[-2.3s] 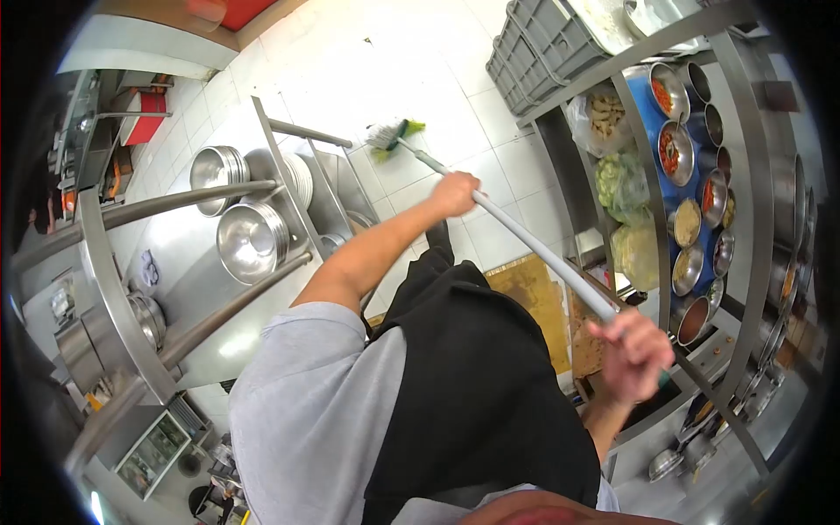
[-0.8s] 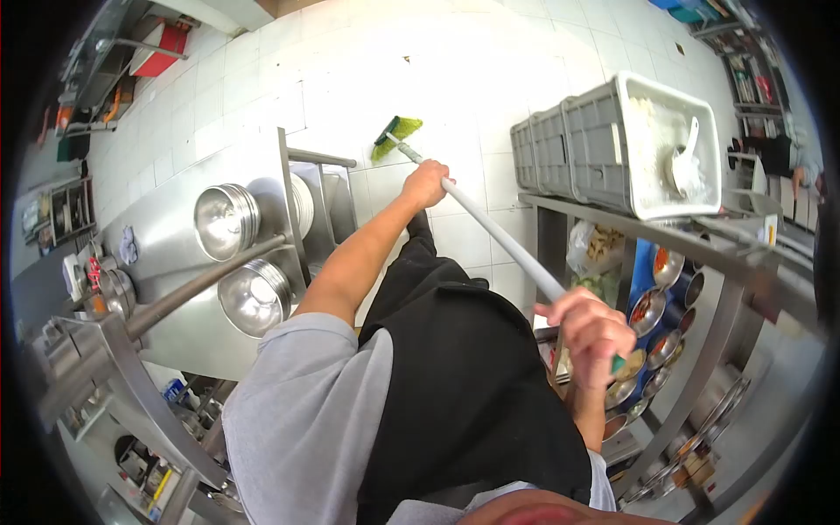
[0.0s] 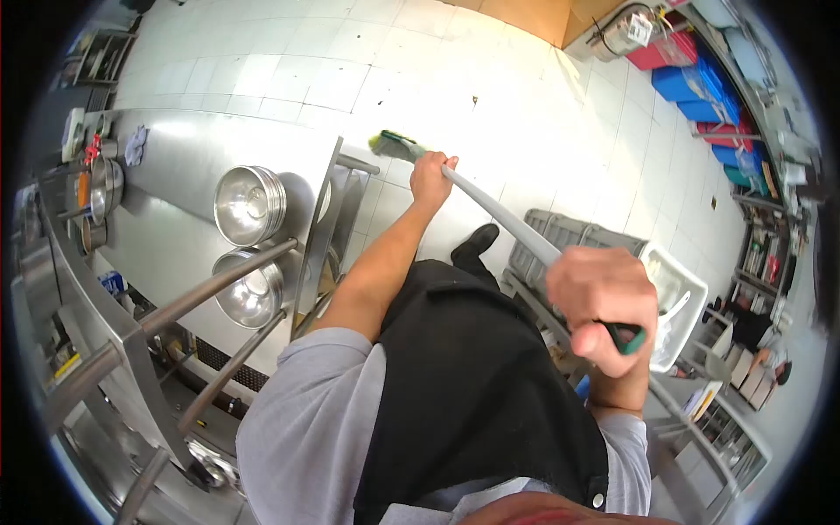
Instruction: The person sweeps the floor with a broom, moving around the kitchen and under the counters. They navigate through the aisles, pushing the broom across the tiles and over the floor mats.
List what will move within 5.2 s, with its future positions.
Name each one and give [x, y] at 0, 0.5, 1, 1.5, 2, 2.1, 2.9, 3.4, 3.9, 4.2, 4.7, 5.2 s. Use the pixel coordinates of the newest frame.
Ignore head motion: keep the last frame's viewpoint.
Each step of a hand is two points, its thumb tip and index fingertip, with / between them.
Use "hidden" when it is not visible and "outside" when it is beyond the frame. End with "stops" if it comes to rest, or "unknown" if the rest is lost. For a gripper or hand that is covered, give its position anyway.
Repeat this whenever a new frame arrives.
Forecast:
broom with gray handle and green bristles: [459, 181] [521, 163] [616, 192] [461, 89] [571, 106] [540, 84] [630, 49] outside outside outside outside outside
left hand: [460, 161]/[448, 168] [497, 153]/[486, 157] [594, 208]/[588, 197] [444, 120]/[441, 119] [549, 141]/[546, 137] [520, 121]/[518, 118] [609, 86]/[607, 86] [449, 9]/[439, 11] [578, 17]/[576, 17] outside outside outside
right hand: [582, 353]/[595, 325] [661, 292]/[684, 256] [799, 368]/[780, 346] [632, 80]/[628, 124] [793, 178]/[760, 206] [735, 111]/[708, 142] unknown

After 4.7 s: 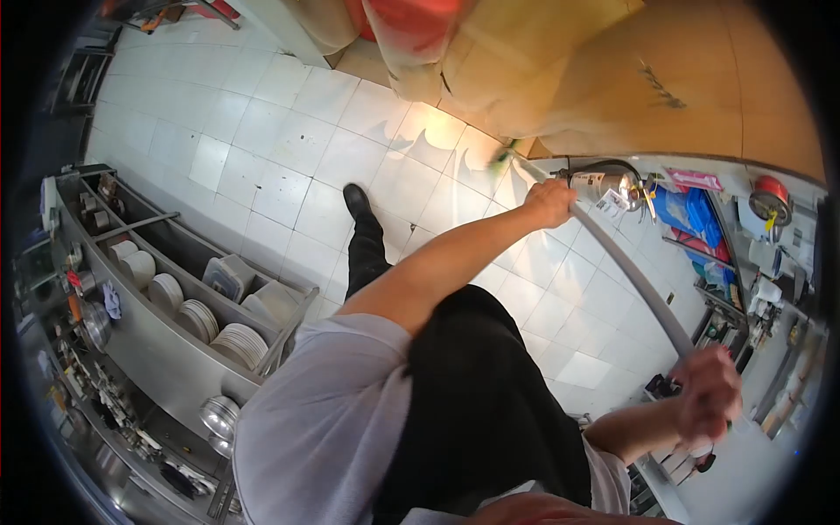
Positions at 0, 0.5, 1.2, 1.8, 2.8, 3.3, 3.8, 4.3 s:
broom with gray handle and green bristles: [584, 219] [358, 112] [293, 17] outside [179, 43] [128, 67] [226, 107] [159, 42]
left hand: [561, 206]/[561, 200] [384, 122]/[374, 125] [355, 42]/[349, 50] [361, 28]/[356, 32] [235, 41]/[234, 47] [190, 52]/[190, 66] [296, 135]/[297, 144] [203, 45]/[207, 55]
right hand: [716, 427]/[696, 395] [537, 99]/[524, 157] unknown

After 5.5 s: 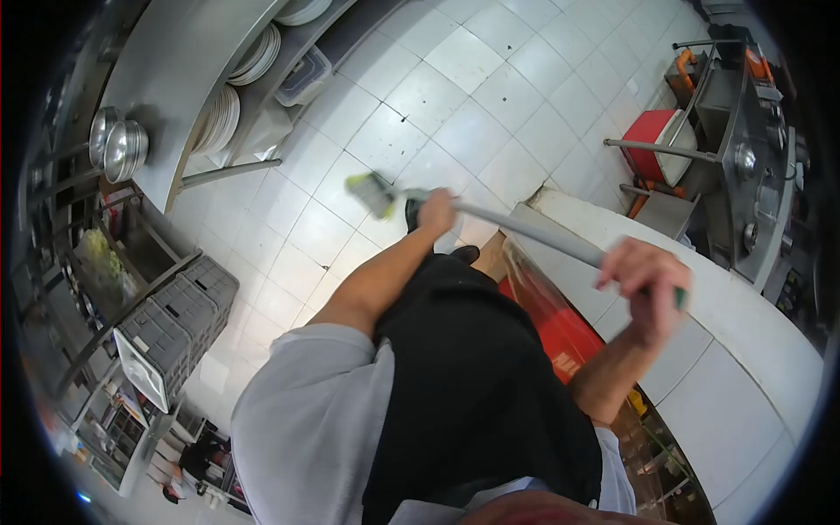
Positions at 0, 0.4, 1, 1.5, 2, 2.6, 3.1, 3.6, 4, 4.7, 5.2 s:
broom with gray handle and green bristles: [469, 209] [556, 203] [589, 127] [410, 202] [563, 79] [358, 147] [462, 34] [469, 35] [446, 60] outside outside
left hand: [455, 202]/[450, 196] [546, 196]/[536, 186] [568, 128]/[554, 130] [387, 209]/[372, 207] [552, 91]/[540, 92] [359, 160]/[354, 166] [464, 68]/[455, 70] [448, 73]/[440, 77] [407, 100]/[387, 102] outside/[505, 1] outside
right hand: [657, 269]/[621, 287] [771, 451]/[752, 412] [796, 307]/[756, 258] [538, 153]/[529, 167] unknown

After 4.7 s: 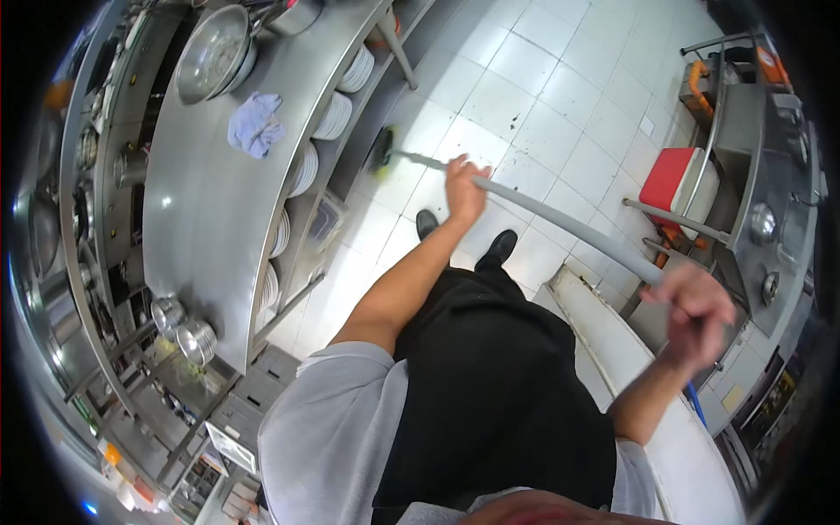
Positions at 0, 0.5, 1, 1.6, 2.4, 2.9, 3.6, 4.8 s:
broom with gray handle and green bristles: [496, 189] [478, 191] [465, 180] [540, 211] [569, 258] [675, 202] [595, 114] [596, 41]
left hand: [490, 168]/[479, 175] [496, 183]/[485, 174] [482, 172]/[474, 172] [524, 193]/[512, 197] [525, 257]/[516, 248] [637, 179]/[626, 178] [560, 142]/[550, 136] [580, 72]/[572, 69]
right hand: [722, 321]/[681, 312] [742, 453]/[688, 400] [539, 303]/[543, 289] [726, 328]/[686, 308] [710, 268]/[698, 284] unknown

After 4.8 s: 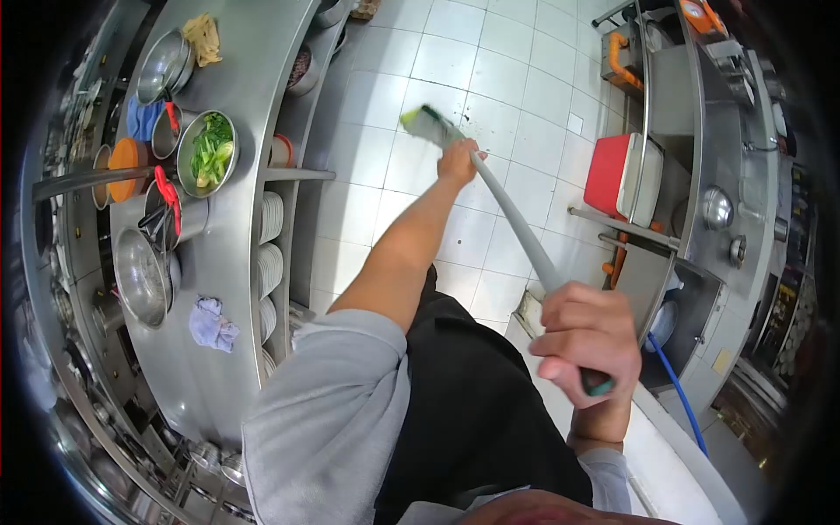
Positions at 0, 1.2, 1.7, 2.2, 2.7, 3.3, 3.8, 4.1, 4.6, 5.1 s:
broom with gray handle and green bristles: [484, 172] [542, 256] [540, 407] [561, 356] [568, 384] [569, 406] [548, 405] [480, 452] [509, 390] [595, 352]
left hand: [483, 154]/[475, 152] [527, 227]/[521, 218] [503, 387]/[502, 380] [528, 312]/[526, 305] [526, 362]/[529, 358] [525, 389]/[526, 383] [521, 376]/[518, 368] [448, 416]/[450, 410] [484, 339]/[483, 326] [553, 324]/[553, 316]
right hand: [534, 387]/[554, 353] [562, 466]/[561, 457] outside [574, 511]/[558, 502] [601, 514]/[577, 506] outside outside outside outside/[482, 524] [628, 483]/[603, 472]

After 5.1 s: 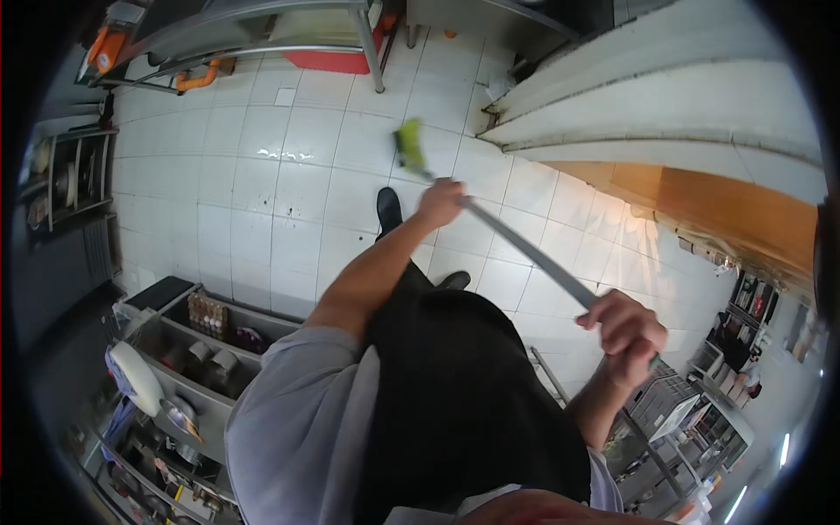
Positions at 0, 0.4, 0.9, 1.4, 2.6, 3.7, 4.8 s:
broom with gray handle and green bristles: [476, 211] [499, 82] [456, 71] [491, 49] [268, 78] [183, 75] [113, 87]
left hand: [471, 197]/[461, 195] [514, 112]/[499, 110] [470, 101]/[455, 106] [492, 63]/[482, 61] [348, 86]/[342, 94] [243, 76]/[242, 82] [174, 61]/[174, 66]
right hand: [657, 353]/[618, 347] [806, 263]/[705, 238] [763, 89]/[685, 111] [544, 89]/[569, 75] unknown

